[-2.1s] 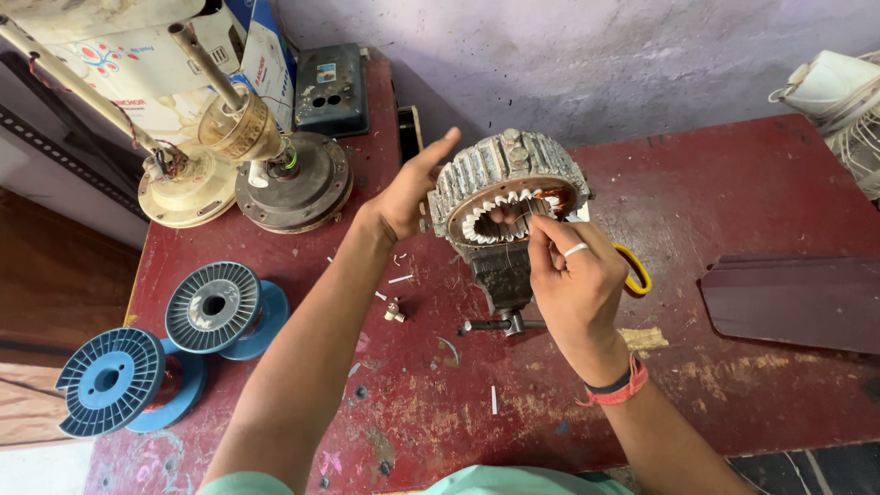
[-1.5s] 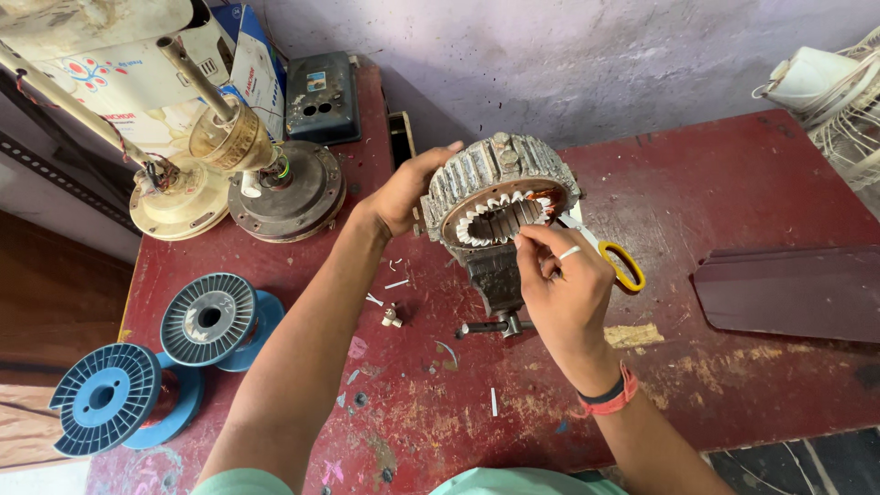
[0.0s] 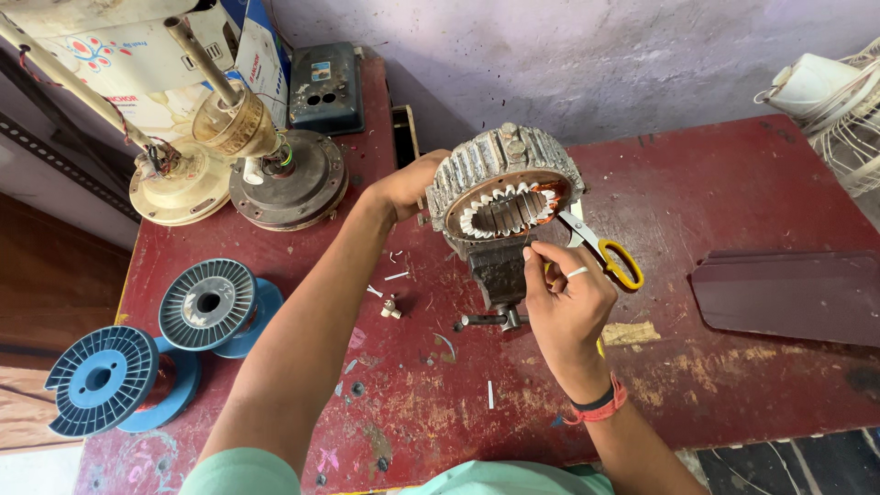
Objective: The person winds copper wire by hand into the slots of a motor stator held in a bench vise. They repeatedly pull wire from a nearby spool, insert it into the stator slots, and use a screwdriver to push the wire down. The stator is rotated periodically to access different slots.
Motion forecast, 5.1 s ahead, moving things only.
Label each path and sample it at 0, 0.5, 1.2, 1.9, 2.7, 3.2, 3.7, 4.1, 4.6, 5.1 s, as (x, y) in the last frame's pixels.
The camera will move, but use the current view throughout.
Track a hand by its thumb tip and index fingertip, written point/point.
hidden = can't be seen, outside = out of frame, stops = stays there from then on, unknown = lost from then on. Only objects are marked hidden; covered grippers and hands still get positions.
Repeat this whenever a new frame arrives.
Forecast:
thin copper wire strand: (528, 238) (528, 245) (531, 261) (536, 275) (535, 284) (537, 286) (525, 244) (513, 238) stops
left hand: (472, 169)/(485, 177) (473, 167)/(489, 167) (459, 160)/(481, 159) (460, 169)/(479, 165) (496, 249)/(485, 196) (508, 239)/(499, 203) (510, 242)/(499, 202) (504, 238)/(495, 202) stops
right hand: (529, 251)/(535, 245) (532, 265)/(535, 256) (536, 284)/(541, 276) (538, 303)/(539, 294) (538, 310)/(544, 298) (542, 312)/(544, 302) (550, 288)/(583, 250) (518, 232)/(519, 171) (518, 231)/(514, 191) (535, 225)/(561, 181)

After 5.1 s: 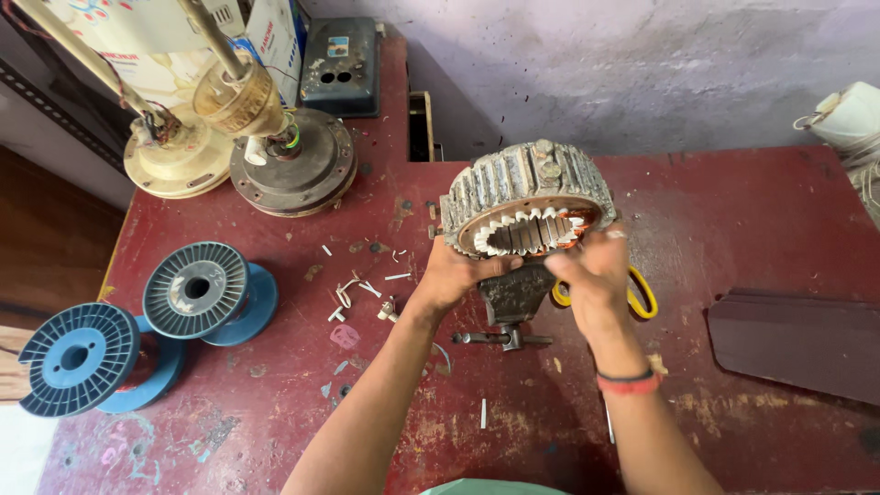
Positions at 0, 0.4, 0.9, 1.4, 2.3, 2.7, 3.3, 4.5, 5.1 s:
thin copper wire strand: (529, 271) (536, 268) (542, 308) (530, 296) (545, 381) (547, 378) (545, 327) (524, 231) (540, 262)
left hand: (518, 266)/(514, 224) (520, 274)/(517, 236) (521, 274)/(517, 232) (520, 273)/(516, 232) (522, 278)/(515, 229) (514, 337)/(521, 312) (542, 329)/(541, 313) (477, 161)/(499, 183) (478, 171)/(500, 189)
right hand: (557, 260)/(591, 214) (539, 274)/(547, 273) (522, 407)/(523, 410) (537, 303)/(537, 302) (497, 487)/(500, 491) (493, 493)/outside (551, 406)/(540, 416) (528, 236)/(537, 235) (542, 281)/(550, 267)

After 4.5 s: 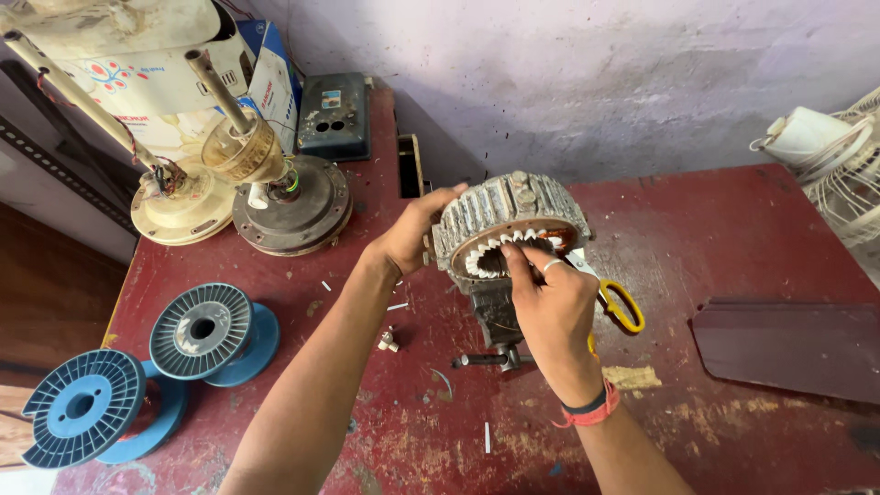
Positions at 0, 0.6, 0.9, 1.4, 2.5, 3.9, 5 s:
thin copper wire strand: (506, 245) (523, 272) (528, 275) (534, 278) (541, 285) (521, 290) (513, 301)
left hand: (460, 186)/(482, 205) (463, 196)/(483, 211) (464, 195)/(488, 199) (464, 194)/(488, 197) (446, 290)/(448, 210) (509, 282)/(500, 246) (504, 288)/(499, 254)
right hand: (509, 248)/(518, 247) (526, 289)/(532, 276) (533, 286)/(541, 278) (537, 292)/(543, 283) (549, 291)/(567, 279) (541, 289)/(594, 227) (527, 286)/(515, 243)

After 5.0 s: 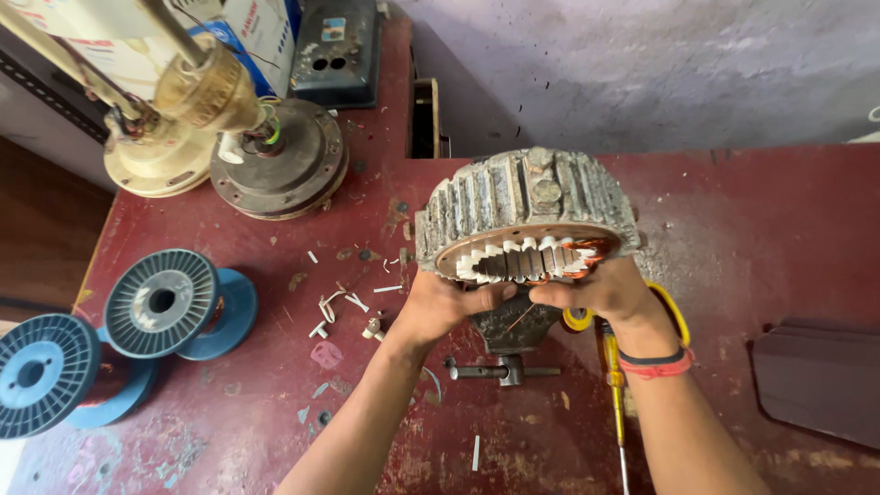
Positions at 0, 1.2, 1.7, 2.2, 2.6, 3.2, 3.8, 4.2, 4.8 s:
thin copper wire strand: (520, 316) (509, 337) (514, 327) (528, 330) (528, 330) (463, 310) (479, 318) (514, 328) (487, 327)
left hand: (510, 296)/(509, 251) (501, 304)/(498, 266) (501, 301)/(491, 242) (356, 231)/(323, 157) (417, 314)/(438, 297) (445, 325)/(475, 323) (456, 349)/(483, 336) (469, 355)/(439, 329) (424, 384)/(432, 359)
right hand: (541, 297)/(532, 238) (526, 303)/(530, 236) (532, 313)/(523, 247) (603, 370)/(610, 311) (506, 413)/(477, 358) (465, 342)/(466, 336) (488, 349)/(494, 338) (518, 358)/(528, 333) (507, 368)/(488, 315)

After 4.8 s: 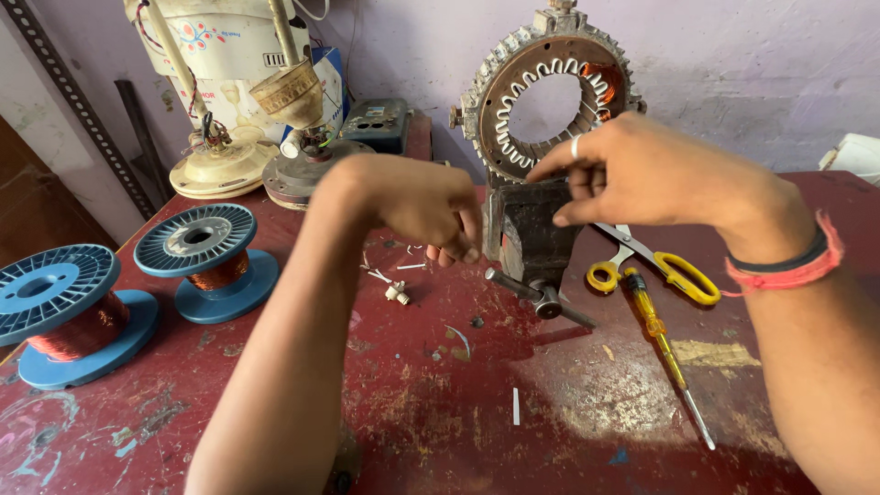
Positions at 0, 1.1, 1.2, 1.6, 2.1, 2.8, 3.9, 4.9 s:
thin copper wire strand: (529, 206) (562, 202) (563, 187) (583, 176) (558, 157) (546, 133) (545, 173) (547, 175)
left hand: (467, 261)/(473, 257) (560, 209)/(573, 194) (563, 204)/(565, 196) (563, 188)/(560, 183) (514, 153)/(528, 154) (453, 68)/(521, 89) (469, 66)/(528, 91) (466, 71)/(523, 93)
right hand: (557, 226)/(532, 180) (571, 221)/(584, 237) (568, 187)/(599, 205) (644, 179)/(641, 163) (598, 164)/(565, 150) (580, 149)/(549, 130) (555, 176)/(537, 169) (552, 183)/(555, 164)

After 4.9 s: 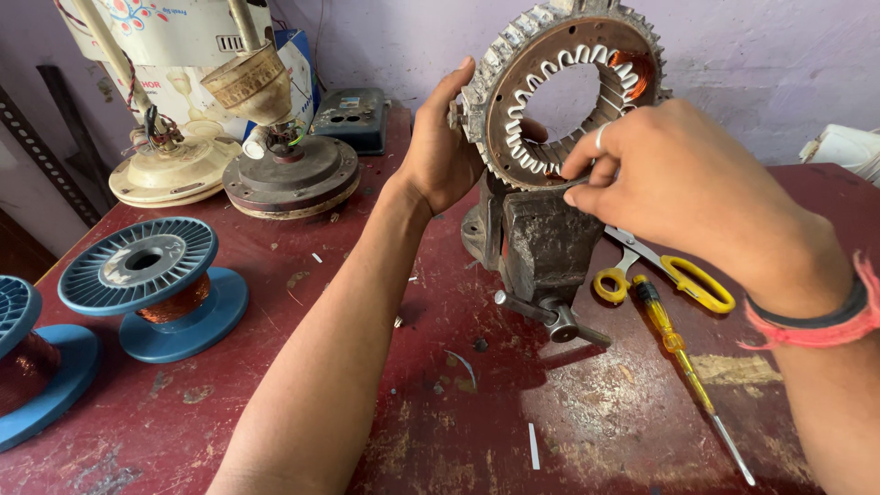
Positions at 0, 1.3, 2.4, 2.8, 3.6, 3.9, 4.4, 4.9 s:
thin copper wire strand: (561, 186) (548, 177) (519, 203) (522, 197) (544, 199) (547, 213) (542, 192) (547, 192)
left hand: (463, 61)/(528, 89) (472, 74)/(513, 86) (453, 64)/(510, 85) (455, 63)/(519, 82) (461, 63)/(524, 75) (460, 65)/(531, 81) (467, 66)/(539, 94) (470, 76)/(534, 105)
right hand: (571, 197)/(573, 174) (560, 166)/(567, 159) (633, 203)/(641, 208) (610, 211)/(628, 210) (624, 217)/(648, 236) (635, 235)/(672, 255) (603, 216)/(616, 216) (631, 220)/(662, 234)

